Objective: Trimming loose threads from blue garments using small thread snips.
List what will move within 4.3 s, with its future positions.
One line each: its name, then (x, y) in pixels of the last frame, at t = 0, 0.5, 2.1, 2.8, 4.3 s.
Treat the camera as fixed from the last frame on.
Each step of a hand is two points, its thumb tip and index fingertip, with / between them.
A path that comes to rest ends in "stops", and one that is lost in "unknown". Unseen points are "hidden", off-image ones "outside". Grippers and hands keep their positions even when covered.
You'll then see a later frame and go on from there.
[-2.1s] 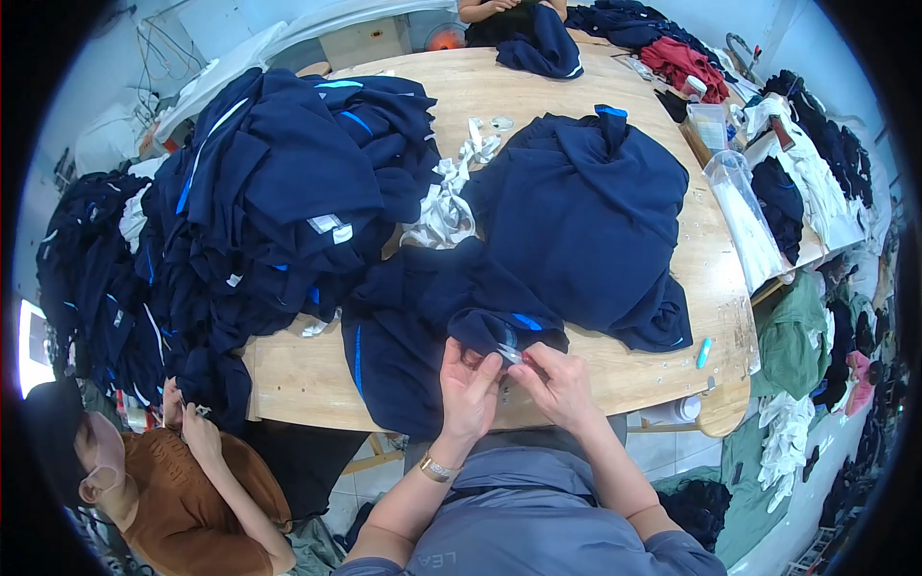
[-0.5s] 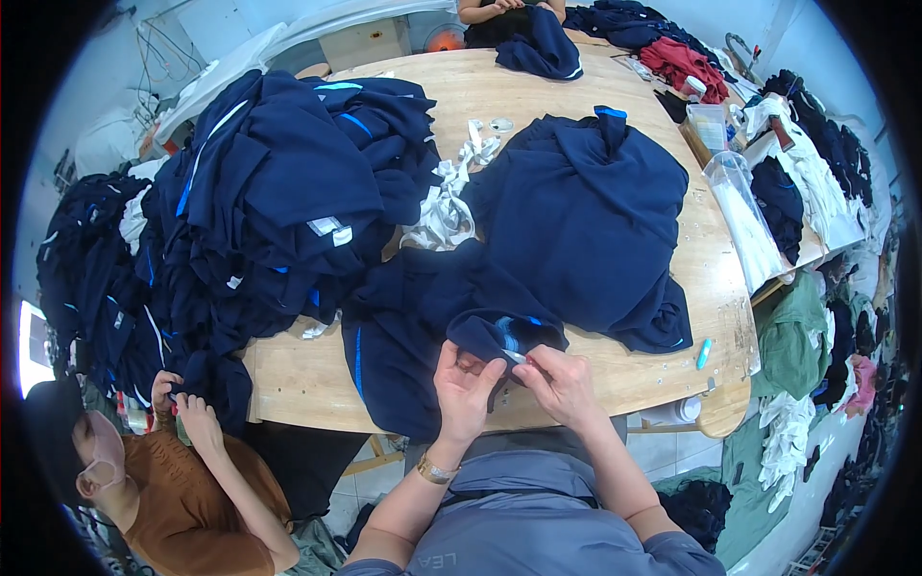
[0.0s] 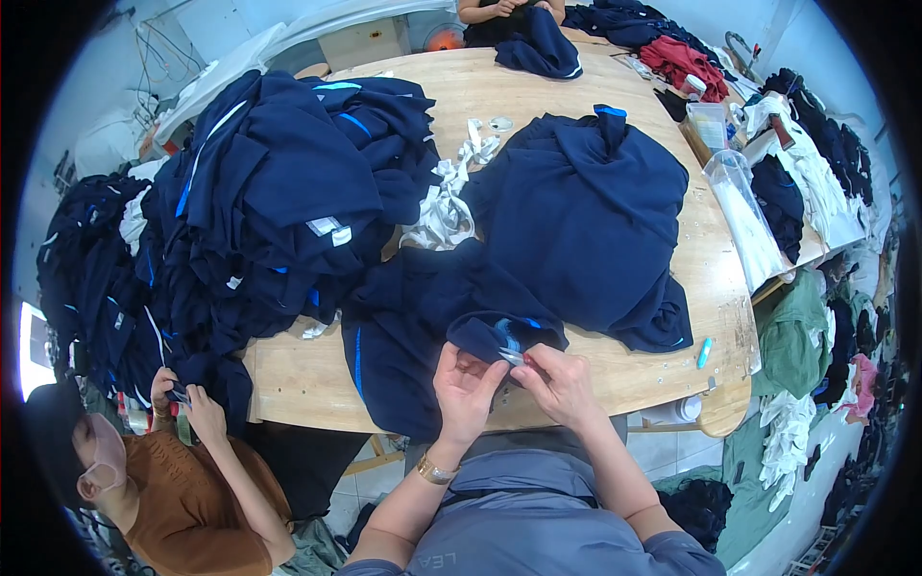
red-handled thread snips: (520, 360) (520, 362) (531, 344) (517, 364) (552, 331)
left hand: (505, 365)/(483, 338) (505, 365)/(486, 340) (493, 358)/(490, 339) (488, 357)/(482, 337) (440, 402)/(425, 393)
right hand: (512, 370)/(531, 369) (515, 368)/(530, 368) (509, 346)/(511, 341) (505, 371)/(529, 370) (524, 339)/(544, 326)

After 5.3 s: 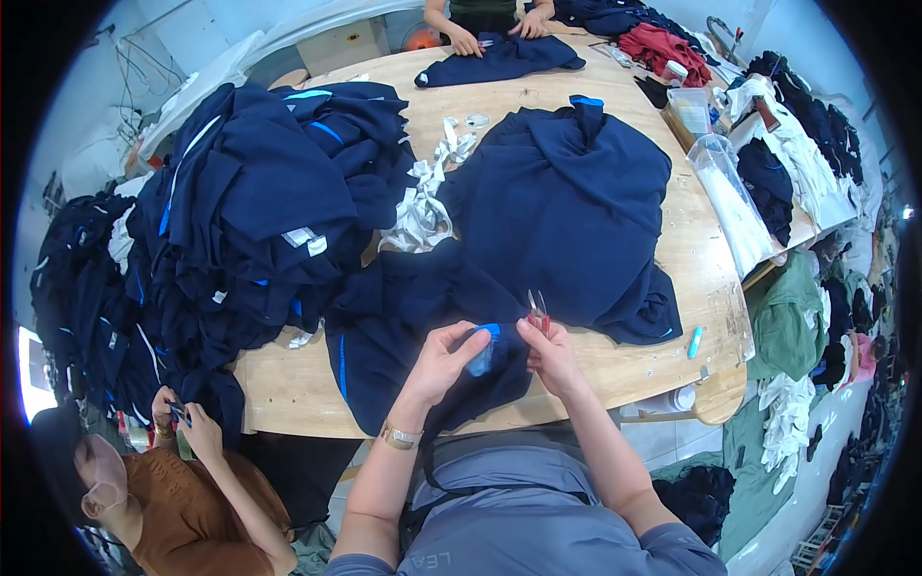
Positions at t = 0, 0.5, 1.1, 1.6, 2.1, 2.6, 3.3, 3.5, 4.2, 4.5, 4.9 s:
red-handled thread snips: (540, 312) (535, 320) (518, 362) (519, 366) (519, 363) (519, 363) (519, 366) (518, 366) (525, 348) (528, 349) (520, 356)
left hand: (488, 335)/(496, 344) (477, 334)/(488, 346) (474, 337)/(486, 352) (482, 344)/(490, 360) (480, 340)/(489, 358) (486, 346)/(493, 363) (481, 341)/(492, 360) (483, 343)/(495, 359) (480, 340)/(493, 354) (473, 333)/(484, 349) (477, 337)/(491, 354)
right hand: (520, 320)/(531, 340) (511, 330)/(523, 332) (502, 375)/(535, 358) (503, 379)/(536, 366) (504, 381)/(537, 362) (504, 382)/(538, 366) (503, 381)/(538, 365) (503, 382)/(538, 366) (518, 366)/(539, 359) (519, 361)/(539, 357) (504, 375)/(536, 358)

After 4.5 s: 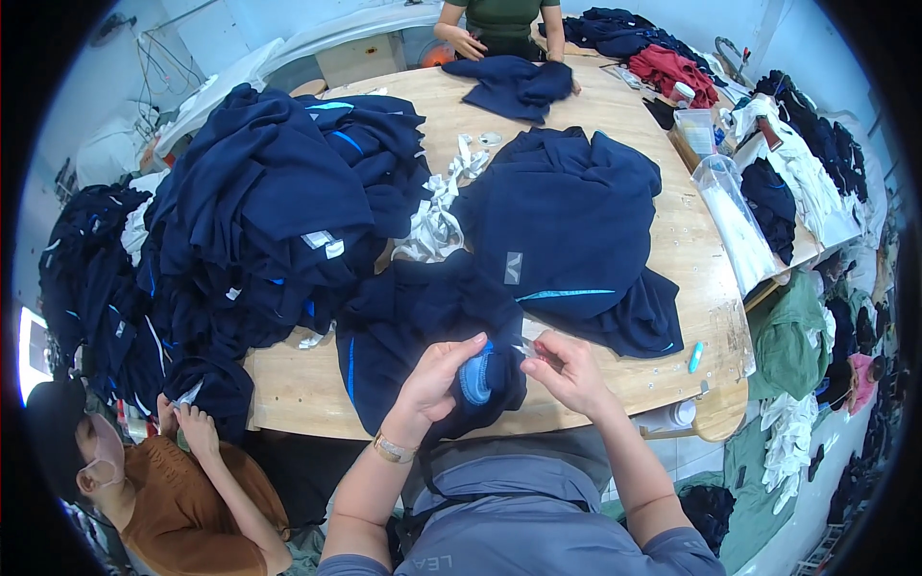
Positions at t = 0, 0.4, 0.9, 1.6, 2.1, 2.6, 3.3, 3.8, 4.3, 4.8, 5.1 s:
red-handled thread snips: (533, 354) (525, 360) (524, 364) (534, 364) (524, 370) (555, 346) (547, 325) (529, 358) (528, 361) (530, 360) (538, 358)
right hand: (524, 364)/(544, 363) (509, 378)/(540, 364) (509, 382)/(546, 370) (521, 382)/(551, 366) (511, 387)/(547, 372) (535, 366)/(558, 358) (520, 346)/(527, 353) (516, 363)/(538, 353) (514, 374)/(544, 362) (517, 375)/(550, 364) (522, 373)/(552, 361)

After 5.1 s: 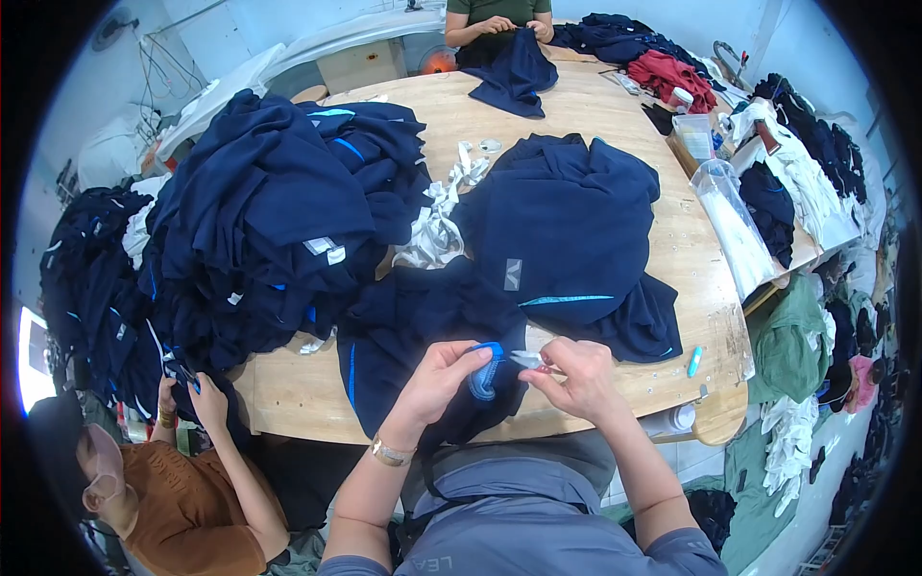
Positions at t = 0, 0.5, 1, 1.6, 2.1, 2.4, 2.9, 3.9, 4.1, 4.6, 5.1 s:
navy garment with blue stripes: (429, 338) (431, 339) (430, 340) (427, 339) (428, 340) (429, 340) (427, 338) (427, 344) (426, 345) (478, 360) (453, 377)
red-handled thread snips: (536, 363) (534, 317) (549, 308) (525, 323) (513, 367) (512, 366) (526, 335) (515, 408) (516, 411) (691, 379) (605, 340)
left hand: (487, 351)/(500, 361) (496, 382)/(502, 366) (459, 352)/(465, 336) (470, 347)/(482, 355) (466, 345)/(483, 356) (471, 347)/(486, 360) (472, 345)/(483, 361) (468, 358)/(464, 351) (469, 363)/(462, 354) (442, 315)/(425, 306) (518, 480)/(533, 456)
right hand: (521, 377)/(550, 366) (514, 357)/(521, 337) (519, 346)/(540, 326) (506, 341)/(529, 325) (501, 375)/(531, 364) (505, 377)/(528, 361) (517, 353)/(537, 346) (509, 383)/(518, 382) (511, 386)/(519, 387) (667, 362)/(678, 370) (597, 335)/(609, 338)

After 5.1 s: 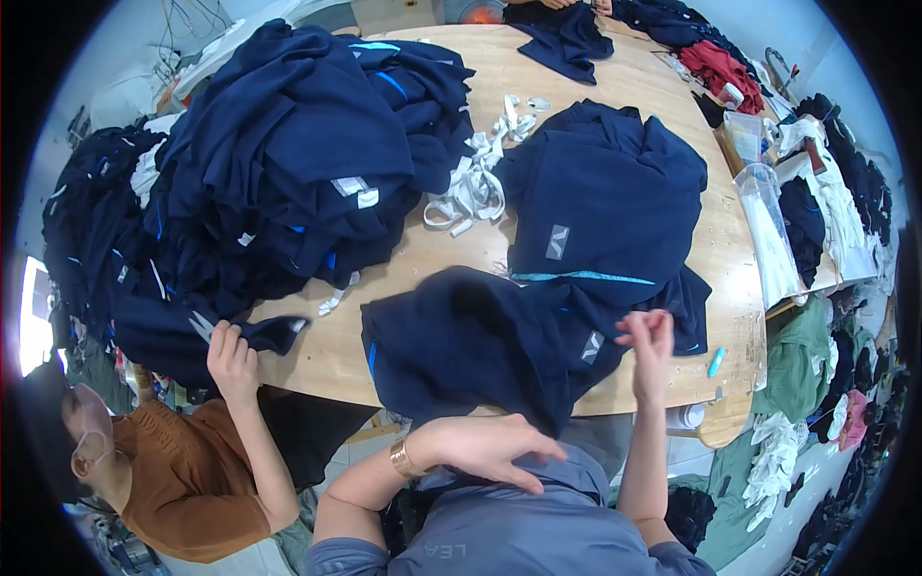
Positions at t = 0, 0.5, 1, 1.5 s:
red-handled thread snips: (641, 325) (580, 354) (606, 347) (615, 352)
left hand: (543, 464)/(560, 439) (456, 368)/(434, 336) (403, 352)/(404, 335) (438, 365)/(420, 340)
right hand: (634, 319)/(645, 324) (561, 373)/(580, 360) (607, 362)/(612, 347) (603, 367)/(612, 354)

